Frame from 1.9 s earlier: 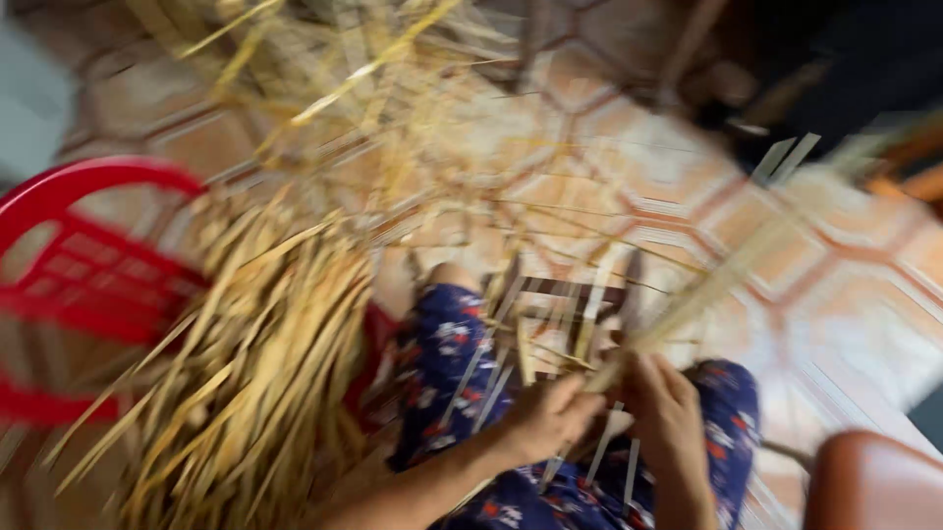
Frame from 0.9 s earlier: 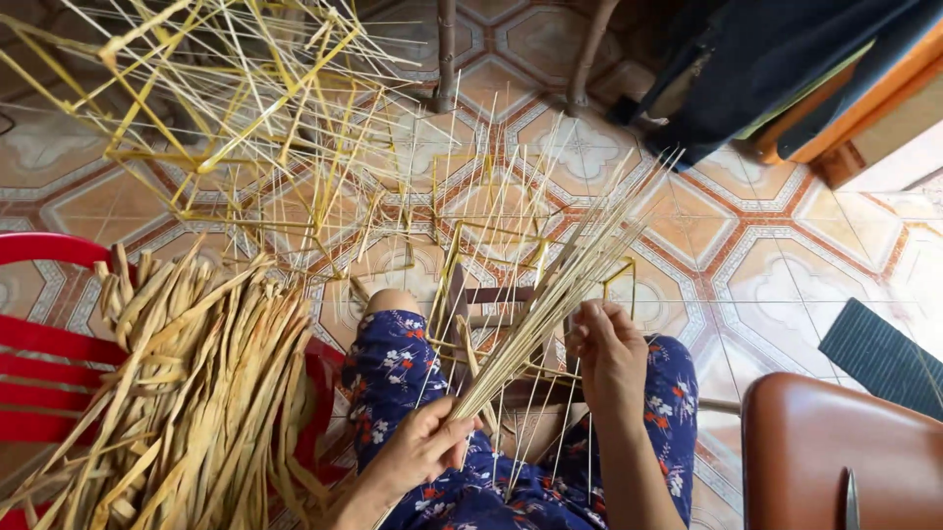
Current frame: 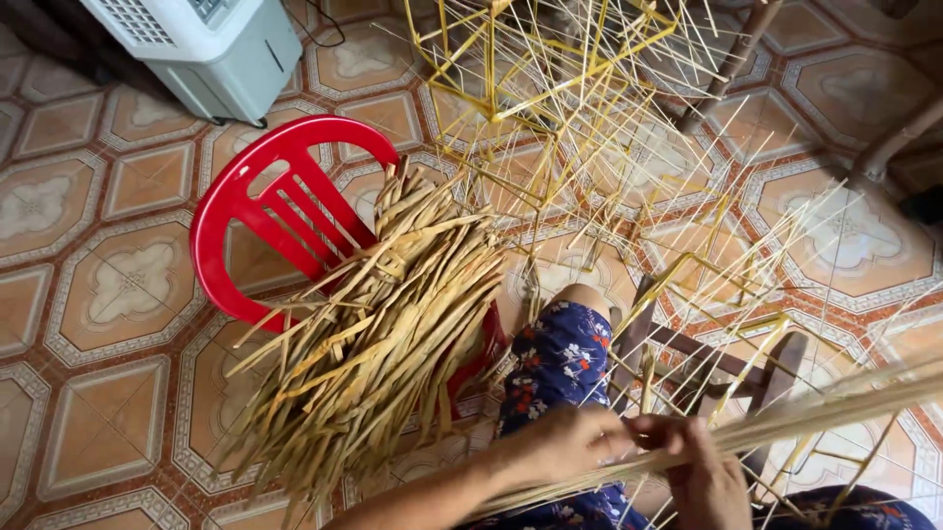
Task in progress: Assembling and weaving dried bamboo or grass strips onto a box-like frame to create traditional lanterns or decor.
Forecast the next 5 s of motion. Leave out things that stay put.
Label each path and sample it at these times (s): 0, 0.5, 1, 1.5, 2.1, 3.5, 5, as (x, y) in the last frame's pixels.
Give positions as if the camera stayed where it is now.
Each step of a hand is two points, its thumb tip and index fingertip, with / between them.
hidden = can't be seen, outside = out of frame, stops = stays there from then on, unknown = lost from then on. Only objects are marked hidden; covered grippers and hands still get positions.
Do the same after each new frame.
bundle of long thin bamboo sticks: (737, 439) (753, 462) (765, 468) (783, 469) (816, 391) outside outside
single dried grass strip: hidden hidden (342, 250) (328, 178) (501, 316) outside outside
left hand: (620, 436)/(615, 430) (343, 289)/(335, 296) (308, 213)/(318, 218) (232, 63)/(251, 73) outside outside outside
right hand: (699, 420)/(672, 440) (850, 463)/(808, 472) (837, 462)/(798, 475) (846, 459)/(809, 473) (756, 403)/(698, 356) outside outside

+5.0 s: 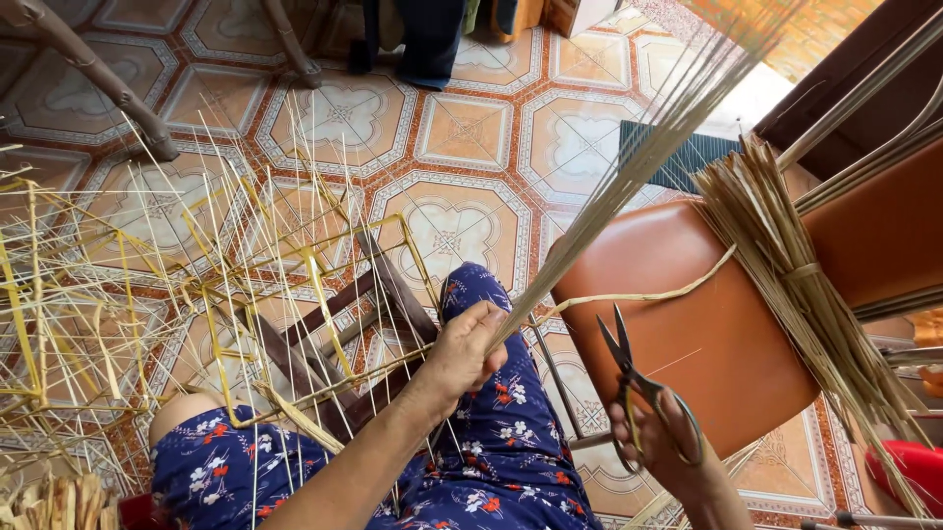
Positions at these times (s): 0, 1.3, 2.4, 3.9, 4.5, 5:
bundle of long thin bamboo sticks: (589, 228) (418, 243) (369, 329) (395, 352) (384, 364) (373, 389)
single dried grass strip: (619, 297) (412, 362) (304, 369) (331, 423) (336, 434) (334, 434)
metal scissors: (637, 386) (687, 373) (628, 364) stops
left hand: (497, 312)/(513, 330) (350, 365)/(368, 372) (318, 431)/(329, 432) (335, 430)/(359, 421) (355, 432)/(364, 424) (326, 430)/(346, 423)
right hand: (663, 389)/(625, 386) (710, 382)/(709, 353) (354, 396)/(341, 400) (383, 428)/(369, 404) (336, 460)/(335, 434) (356, 423)/(347, 399)

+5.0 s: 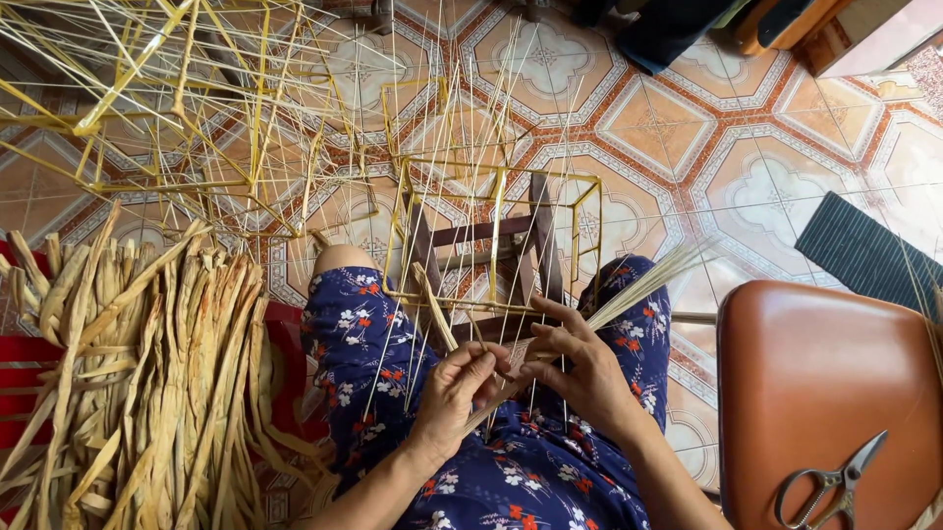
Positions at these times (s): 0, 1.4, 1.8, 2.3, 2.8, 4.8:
bundle of long thin bamboo sticks: (553, 350) (515, 388) (515, 389) (516, 373) (525, 374) outside
single dried grass strip: (498, 368) (503, 389) (504, 376) (493, 389) (501, 393) hidden
left hand: (491, 360)/(506, 363) (502, 378)/(506, 379) (503, 370)/(499, 361) (502, 393)/(493, 388) (494, 399)/(486, 397) unknown
right hand: (527, 372)/(527, 346) (524, 369)/(513, 359) (514, 369)/(509, 364) (528, 360)/(537, 348) (539, 351)/(544, 345) unknown

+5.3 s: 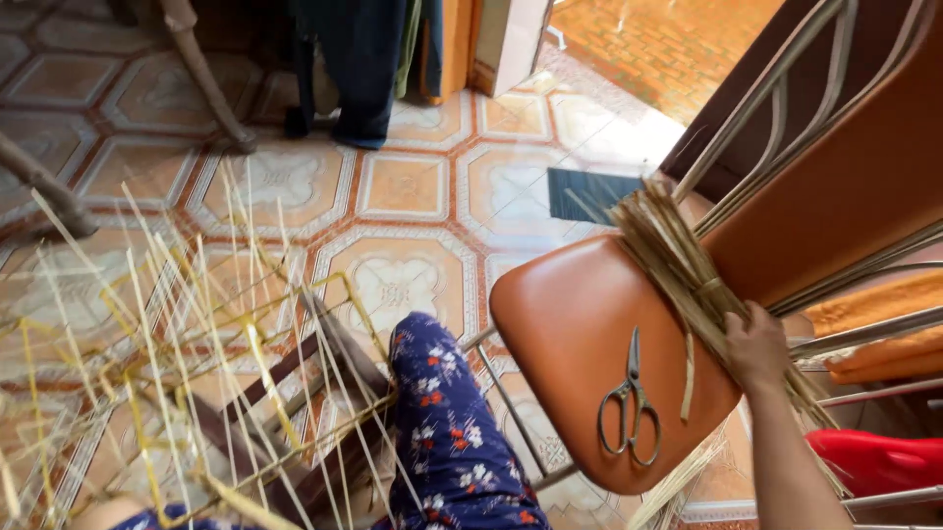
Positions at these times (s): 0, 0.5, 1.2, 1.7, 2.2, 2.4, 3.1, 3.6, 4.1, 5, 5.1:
tied bundle of flat dried strips: (710, 287) (763, 269) (500, 389) (511, 385) (655, 345) (676, 339) stops
bundle of short pale bamboo splints: hidden (699, 302) (711, 310) (702, 310) (743, 225) (648, 225) (337, 325) (267, 376) (201, 379) (32, 409) (65, 412)
small bunch of thin bamboo sticks: hidden hidden hidden hidden hidden hidden hidden hidden (332, 413) (609, 312) (637, 317)
right hand: (731, 310)/(747, 300) (750, 281)/(777, 270) (685, 312)/(726, 302) (687, 304)/(684, 306) (752, 260)/(711, 258) (654, 257)/(620, 255) (439, 356)/(407, 363) (362, 461)/(350, 466) (347, 439)/(338, 449) (620, 366)/(627, 351) (637, 387)/(689, 358)

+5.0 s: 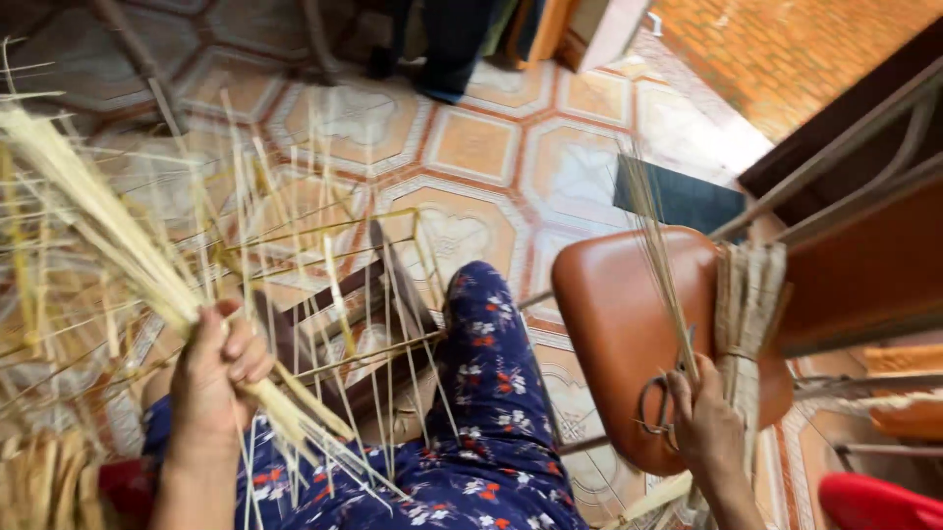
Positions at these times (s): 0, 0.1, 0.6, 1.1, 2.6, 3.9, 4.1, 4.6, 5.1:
tied bundle of flat dried strips: (741, 356) (741, 356) (763, 326) (743, 331) (711, 328) stops
bundle of short pale bamboo splints: (155, 280) (180, 290) (198, 286) (217, 286) (258, 269) (321, 338) (350, 348) (321, 350) (228, 358)
small bunch of thin bamboo sticks: (675, 317) (699, 328) (736, 303) (738, 324) hidden hidden hidden hidden hidden
few long loose bamboo sticks: hidden hidden hidden hidden hidden (329, 99) (410, 129) (478, 202) (666, 166)
left hand: (199, 309)/(234, 310) (187, 311)/(240, 310) (212, 317)/(268, 321) (232, 316)/(279, 325) (287, 299)/(305, 306) (323, 452)/(337, 427) (327, 464)/(333, 433) (294, 476)/(303, 455) (221, 490)/(237, 469)
right hand: (677, 370)/(684, 358) (685, 396)/(743, 379) (761, 360)/(781, 353) (732, 346)/(746, 362) (429, 362)/(409, 344) (447, 237)/(422, 228) (428, 158)/(400, 161) (519, 105)/(501, 127) (756, 39)/(738, 53)

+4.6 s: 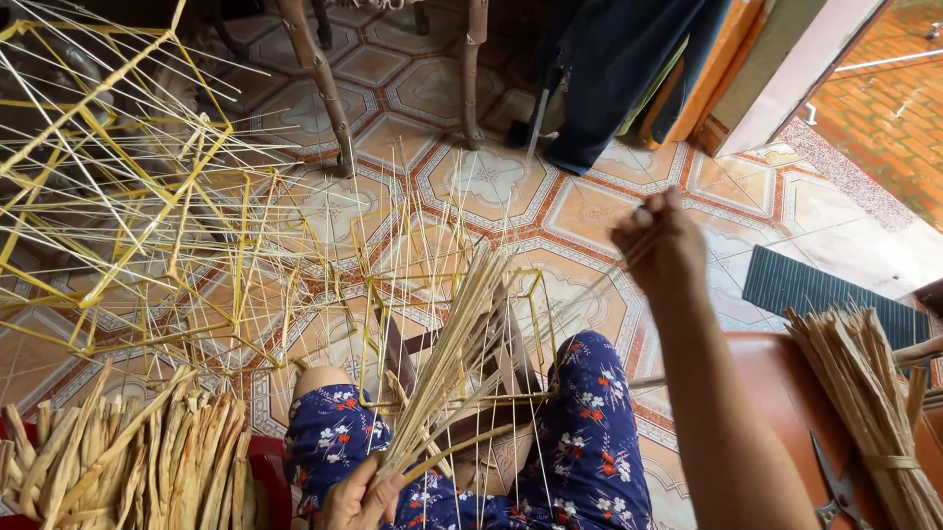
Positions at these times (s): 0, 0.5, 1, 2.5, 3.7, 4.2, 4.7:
bundle of short pale bamboo splints: (439, 368) (366, 355) (438, 384) (461, 207) (540, 281) (522, 308) (475, 327)
few long loose bamboo sticks: (619, 268) (827, 270) (610, 257) (555, 353) (605, 342) (863, 349) (919, 453)
left hand: (397, 476)/(404, 459) (338, 468)/(351, 454) (385, 492)/(402, 482) (477, 196)/(510, 198) (568, 341)/(564, 342) (530, 365)/(529, 379) (473, 375)/(485, 377)
right hand: (679, 188)/(659, 206) outside/(941, 171) (604, 183)/(592, 212) (548, 372)/(531, 311) (598, 380)/(577, 371) outside/(922, 416) outside

